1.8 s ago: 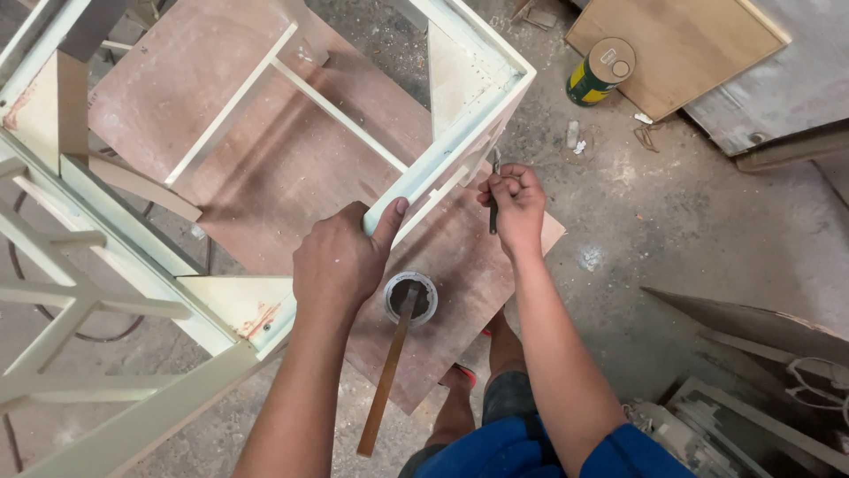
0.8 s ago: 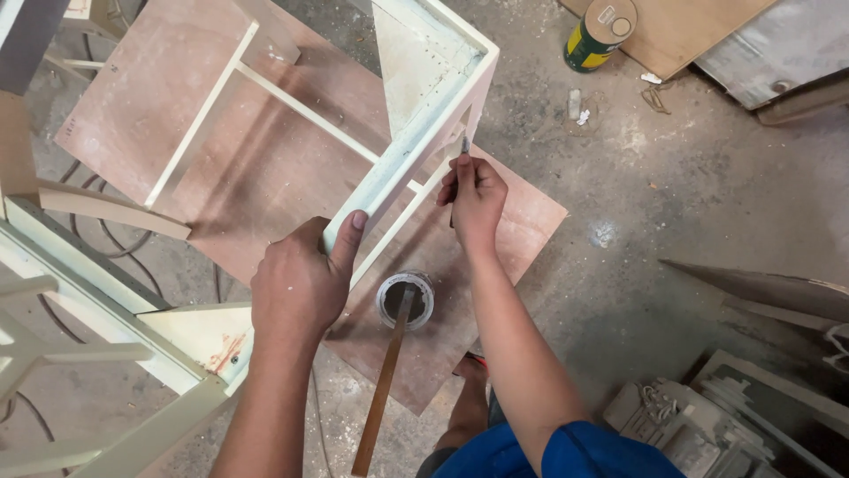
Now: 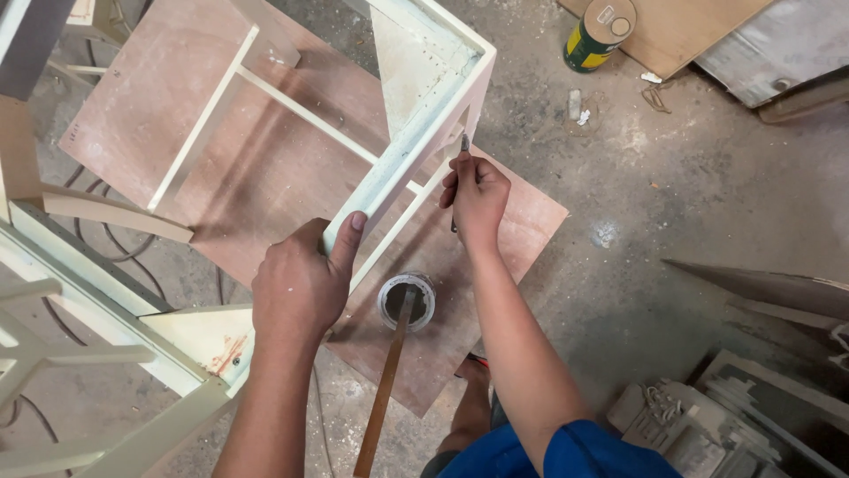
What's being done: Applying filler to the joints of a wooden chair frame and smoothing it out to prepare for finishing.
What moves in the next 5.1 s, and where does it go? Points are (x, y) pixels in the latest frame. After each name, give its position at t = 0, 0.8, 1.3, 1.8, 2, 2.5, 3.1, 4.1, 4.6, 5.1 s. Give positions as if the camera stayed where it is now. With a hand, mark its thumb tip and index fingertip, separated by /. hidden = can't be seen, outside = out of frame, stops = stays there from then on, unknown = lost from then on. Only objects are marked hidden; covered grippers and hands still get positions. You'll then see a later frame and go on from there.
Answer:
cream wooden chair frame: (232, 170) (234, 170) (238, 162) (234, 138) (240, 144) (231, 149) (229, 141) (231, 139) (237, 141) (243, 150)
small metal putty knife: (460, 181) (460, 195) (460, 191) (482, 182) (478, 172) (492, 188) (469, 196) (460, 181) (474, 175) (470, 195)
left hand: (356, 215)/(339, 249) (359, 213)/(341, 246) (361, 214)/(340, 247) (353, 218)/(332, 239) (351, 216)/(333, 239) (352, 224)/(337, 243) (354, 223)/(340, 243) (355, 223)/(340, 241) (352, 228)/(341, 246) (347, 239)/(337, 256)
right hand: (466, 154)/(449, 168) (466, 192)/(466, 178) (458, 197)/(457, 177) (483, 185)/(475, 170) (477, 171)/(466, 158) (476, 177)/(461, 160) (448, 174)/(448, 172) (446, 159)/(458, 160) (473, 176)/(467, 171) (461, 184)/(446, 164)

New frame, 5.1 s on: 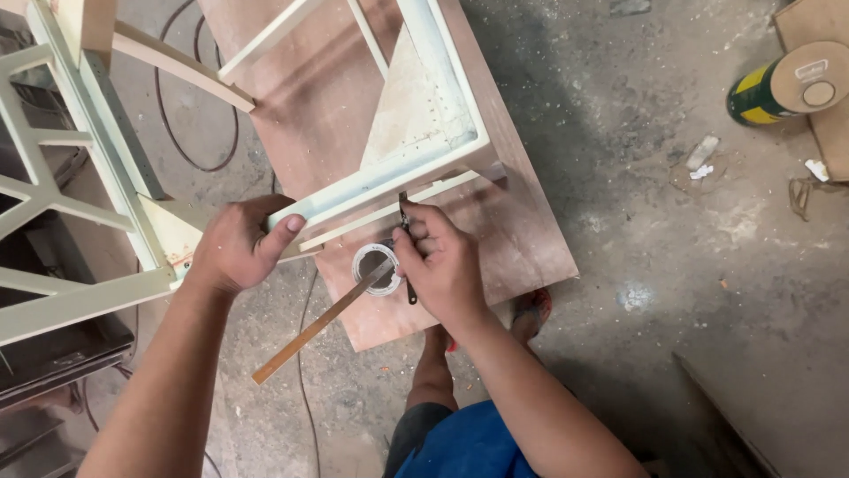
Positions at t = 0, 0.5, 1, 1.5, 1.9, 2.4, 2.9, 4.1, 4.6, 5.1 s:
cream wooden chair frame: (245, 100) (246, 118) (245, 130) (265, 136) (317, 147) (306, 150) (308, 147) (249, 139) (254, 130) (257, 128)
small metal putty knife: (407, 247) (432, 237) (431, 239) (436, 241) (418, 266) (454, 248) (454, 232) (369, 229) (407, 233) (398, 230)
left hand: (299, 220)/(299, 221) (296, 220)/(295, 224) (296, 218)/(295, 220) (294, 222)/(270, 244) (293, 222)/(257, 245) (286, 218)/(264, 247) (294, 219)/(257, 244) (304, 210)/(301, 214) stops
right hand: (405, 234)/(404, 208) (427, 234)/(412, 206) (425, 236)/(406, 212) (424, 228)/(412, 202) (412, 258)/(410, 225) (434, 227)/(422, 209) (435, 219)/(424, 201) (371, 227)/(397, 201) (405, 233)/(411, 200) (400, 239)/(410, 207)

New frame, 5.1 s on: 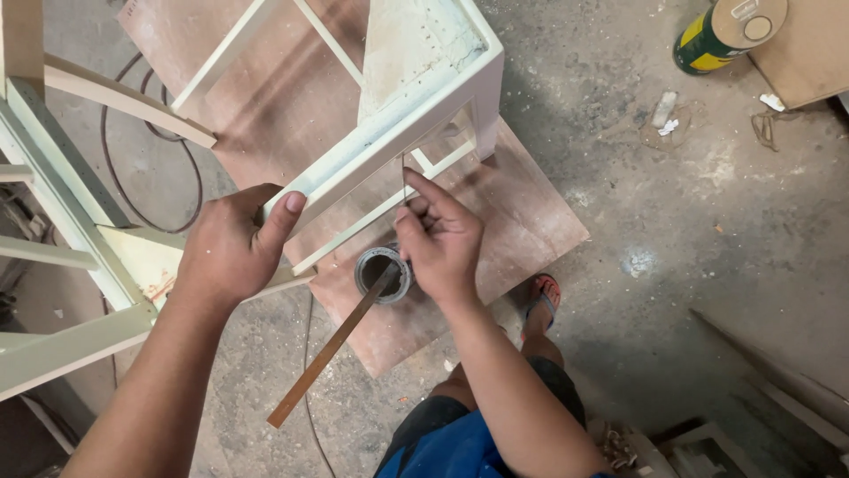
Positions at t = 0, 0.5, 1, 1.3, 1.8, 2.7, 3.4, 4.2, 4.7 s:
cream wooden chair frame: (223, 113) (218, 118) (131, 111) (107, 96) outside outside outside outside outside
small metal putty knife: (405, 202) (447, 199) (527, 251) (615, 298) (590, 209) outside outside outside outside
left hand: (293, 195)/(289, 220) (294, 196)/(293, 211) (294, 219)/(270, 195) (279, 248)/(233, 207) outside outside outside outside outside
right hand: (409, 213)/(414, 171) (441, 215)/(445, 178) (521, 251)/(526, 231) (604, 296)/(605, 286) (580, 212)/(580, 208) outside outside outside outside

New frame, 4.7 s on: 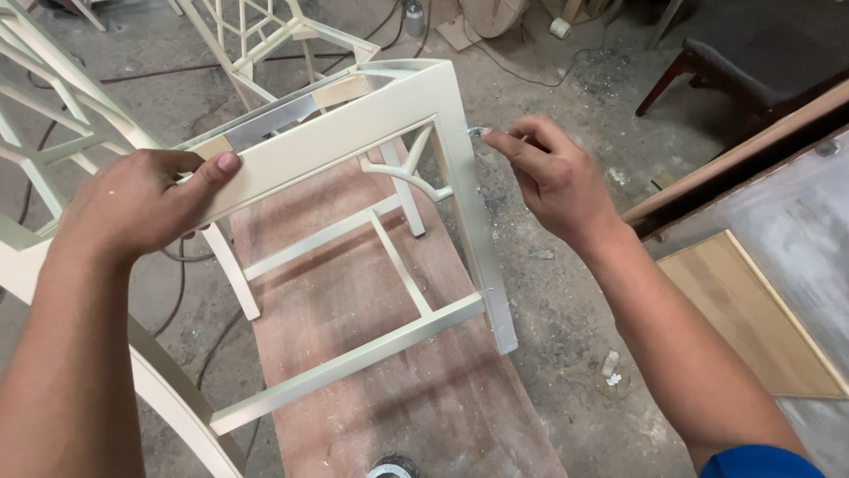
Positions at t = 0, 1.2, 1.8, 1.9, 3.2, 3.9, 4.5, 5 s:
cream wooden chair frame: (245, 159) (244, 167) (250, 165) (250, 167) (251, 171) (261, 163) (260, 178) (247, 182)
small metal putty knife: (509, 139) (509, 176) (488, 177) (484, 176) (503, 208) (507, 233) (491, 238) (496, 242)
left hand: (235, 154)/(203, 204) (235, 151)/(199, 179) (229, 145)/(200, 194) (230, 145)/(204, 181) (236, 149)/(207, 187) (234, 136)/(176, 209) (245, 155)/(212, 195) (248, 157)/(211, 221)
right hand: (506, 155)/(480, 137) (513, 186)/(479, 174) (491, 182)/(465, 176) (490, 182)/(462, 177) (515, 205)/(473, 208) (521, 230)/(476, 234) (478, 229)/(481, 243) (478, 216)/(482, 229)

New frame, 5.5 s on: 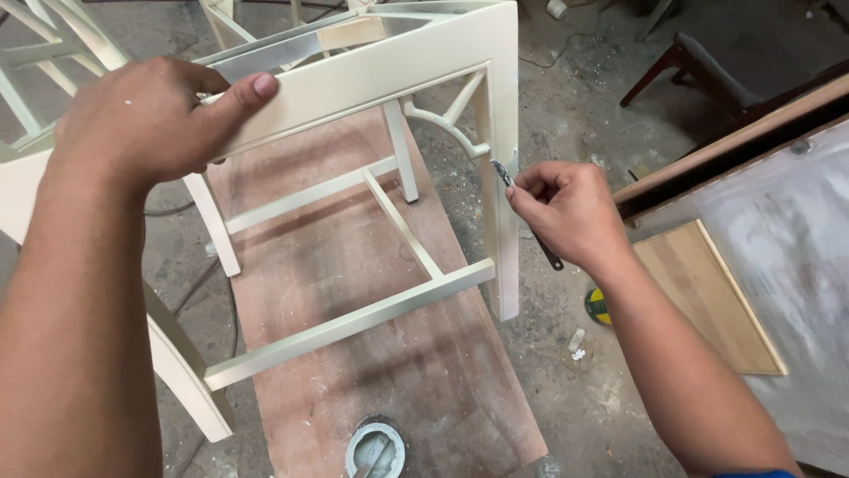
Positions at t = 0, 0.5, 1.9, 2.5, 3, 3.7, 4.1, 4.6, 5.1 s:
small metal putty knife: (527, 215) (543, 271) (527, 81) (533, 85) (548, 81) (529, 86) (534, 85) (551, 42) (555, 60)
left hand: (276, 78)/(225, 143) (265, 64)/(220, 116) (268, 78)/(203, 158) (267, 76)/(198, 157) (263, 77)/(211, 136) (263, 85)/(210, 148) (265, 84)/(222, 119) (269, 91)/(217, 155) (271, 100)/(226, 152)
right hand: (510, 193)/(512, 207) (526, 251)/(525, 258) (523, 90)/(504, 70) (535, 85)/(526, 65) (539, 86)/(521, 68) (518, 101)/(496, 78) (520, 98)/(499, 71) (542, 50)/(529, 27) (549, 72)/(531, 46)

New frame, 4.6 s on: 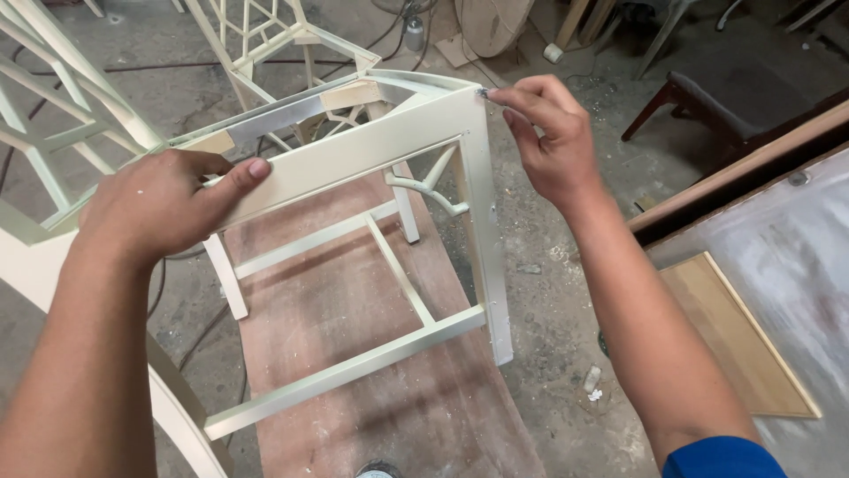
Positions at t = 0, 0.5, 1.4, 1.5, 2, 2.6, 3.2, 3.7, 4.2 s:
cream wooden chair frame: (259, 162) (255, 169) (278, 337) (293, 353) (297, 384) stops
small metal putty knife: (517, 104) (522, 119) (518, 457) outside outside outside outside outside outside
left hand: (266, 158)/(223, 212) (268, 166)/(231, 209) (358, 445)/(345, 413) (370, 463)/(359, 432) outside outside outside outside outside
right hand: (511, 110)/(496, 92) (519, 127)/(497, 110) outside outside outside outside outside outside outside

